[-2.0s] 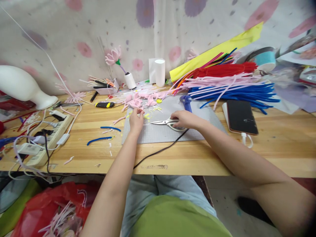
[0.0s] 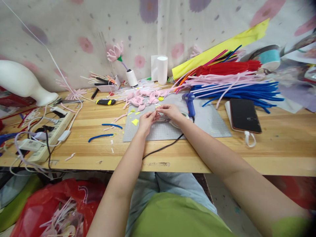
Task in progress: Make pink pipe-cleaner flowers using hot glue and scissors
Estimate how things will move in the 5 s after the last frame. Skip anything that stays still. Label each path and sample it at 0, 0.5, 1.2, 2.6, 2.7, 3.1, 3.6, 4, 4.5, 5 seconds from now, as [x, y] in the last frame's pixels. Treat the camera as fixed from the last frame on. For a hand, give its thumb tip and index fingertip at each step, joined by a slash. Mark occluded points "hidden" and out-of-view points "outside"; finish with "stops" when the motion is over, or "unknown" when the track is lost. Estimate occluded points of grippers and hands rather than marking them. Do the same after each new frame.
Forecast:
white-handled scissors: [167, 120] [167, 120] [167, 120] [165, 115] [165, 114] [165, 115] [164, 113] [172, 113] [171, 121] [169, 126]
small bunch of thin white flower stamens: [157, 112] [156, 112] [155, 109] [150, 110] [150, 110] [150, 111] [150, 110] [150, 112] [148, 109] [149, 107]
left hand: [158, 110]/[157, 112] [156, 109]/[157, 112] [154, 110]/[153, 111] [150, 110]/[149, 111] [151, 110]/[148, 112] [151, 110]/[149, 112] [150, 110]/[148, 110] [150, 110]/[149, 110] [146, 106]/[144, 107] [147, 101]/[145, 103]
right hand: [156, 110]/[157, 111] [155, 109]/[158, 111] [161, 108]/[161, 107] [160, 120]/[164, 113] [159, 120]/[164, 113] [159, 120]/[165, 114] [160, 117]/[166, 113] [170, 118]/[176, 114] [175, 125]/[175, 120] [166, 117]/[164, 113]

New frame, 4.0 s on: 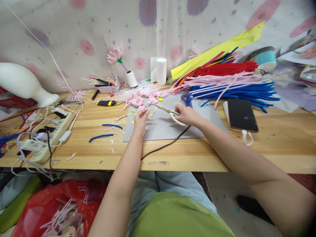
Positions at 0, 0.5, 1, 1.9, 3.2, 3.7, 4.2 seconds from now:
white-handled scissors: [171, 113] [171, 121] [169, 126] stops
left hand: [150, 110]/[148, 110] [146, 106]/[144, 108] [147, 102]/[145, 104] [139, 101]/[137, 104] [150, 109]/[148, 108] [153, 118]/[153, 115] [153, 116]/[153, 116]
right hand: [169, 118]/[175, 114] [174, 125]/[174, 120] [165, 117]/[164, 114] [161, 106]/[157, 104] [157, 111]/[156, 110] [162, 106]/[160, 107] [156, 111]/[155, 111]

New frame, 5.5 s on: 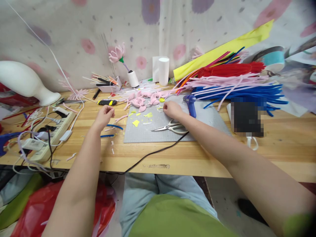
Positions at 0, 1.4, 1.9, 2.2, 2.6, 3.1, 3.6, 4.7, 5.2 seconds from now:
left hand: [114, 110]/[114, 110] [138, 110]/[136, 101] [130, 112]/[132, 106] [126, 114]/[124, 105] [123, 112]/[117, 103] [134, 113]/[132, 108] [132, 118]/[128, 112] [146, 120]/[142, 111] [160, 117]/[146, 105]
right hand: [166, 109]/[164, 110] [166, 95]/[164, 101] [166, 96]/[163, 101] [165, 97]/[165, 100] [164, 103]/[163, 104] [158, 112]/[157, 112] [150, 123]/[150, 123] [157, 114]/[156, 114] [166, 112]/[164, 112]

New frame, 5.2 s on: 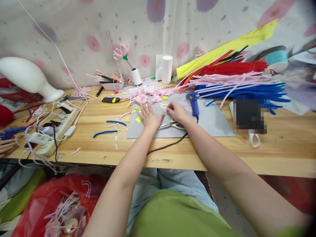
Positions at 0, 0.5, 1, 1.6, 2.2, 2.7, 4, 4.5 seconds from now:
left hand: [162, 114]/[148, 102] [143, 123]/[132, 107] [137, 120]/[129, 106] [151, 110]/[140, 102] [132, 118]/[126, 106] [141, 108]/[138, 104] [149, 117]/[145, 107] [148, 118]/[147, 109]
right hand: [168, 109]/[167, 110] [167, 110]/[166, 111] [167, 110]/[166, 110] [167, 110]/[166, 110] [167, 110]/[166, 110] [165, 110]/[164, 110] [157, 114]/[152, 108] [164, 107]/[161, 101]

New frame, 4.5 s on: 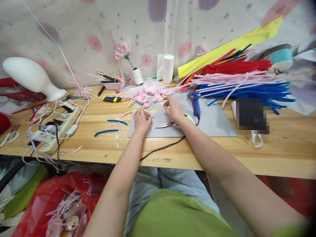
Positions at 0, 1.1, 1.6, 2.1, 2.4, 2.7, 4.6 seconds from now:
blue hot glue gun: [195, 101] [195, 101] [195, 101] [184, 102] [177, 103] [170, 108] [194, 96]
left hand: [149, 117]/[148, 108] [150, 114]/[151, 115] [149, 114]/[149, 115] [149, 114]/[150, 116] [150, 114]/[150, 115] [151, 114]/[151, 116] [136, 103]/[137, 105]
right hand: [165, 107]/[162, 100] [163, 110]/[160, 106] [189, 108]/[196, 106] unknown

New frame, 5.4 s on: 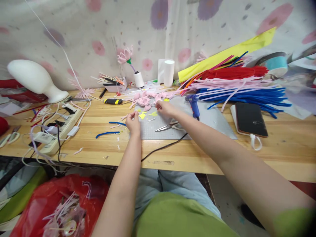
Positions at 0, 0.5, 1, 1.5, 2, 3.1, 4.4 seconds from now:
left hand: [137, 112]/[137, 112] [143, 113]/[143, 114] [152, 115]/[153, 116] [153, 117]/[154, 116] [153, 116]/[153, 115] [154, 118]/[155, 114] [148, 114]/[140, 108]

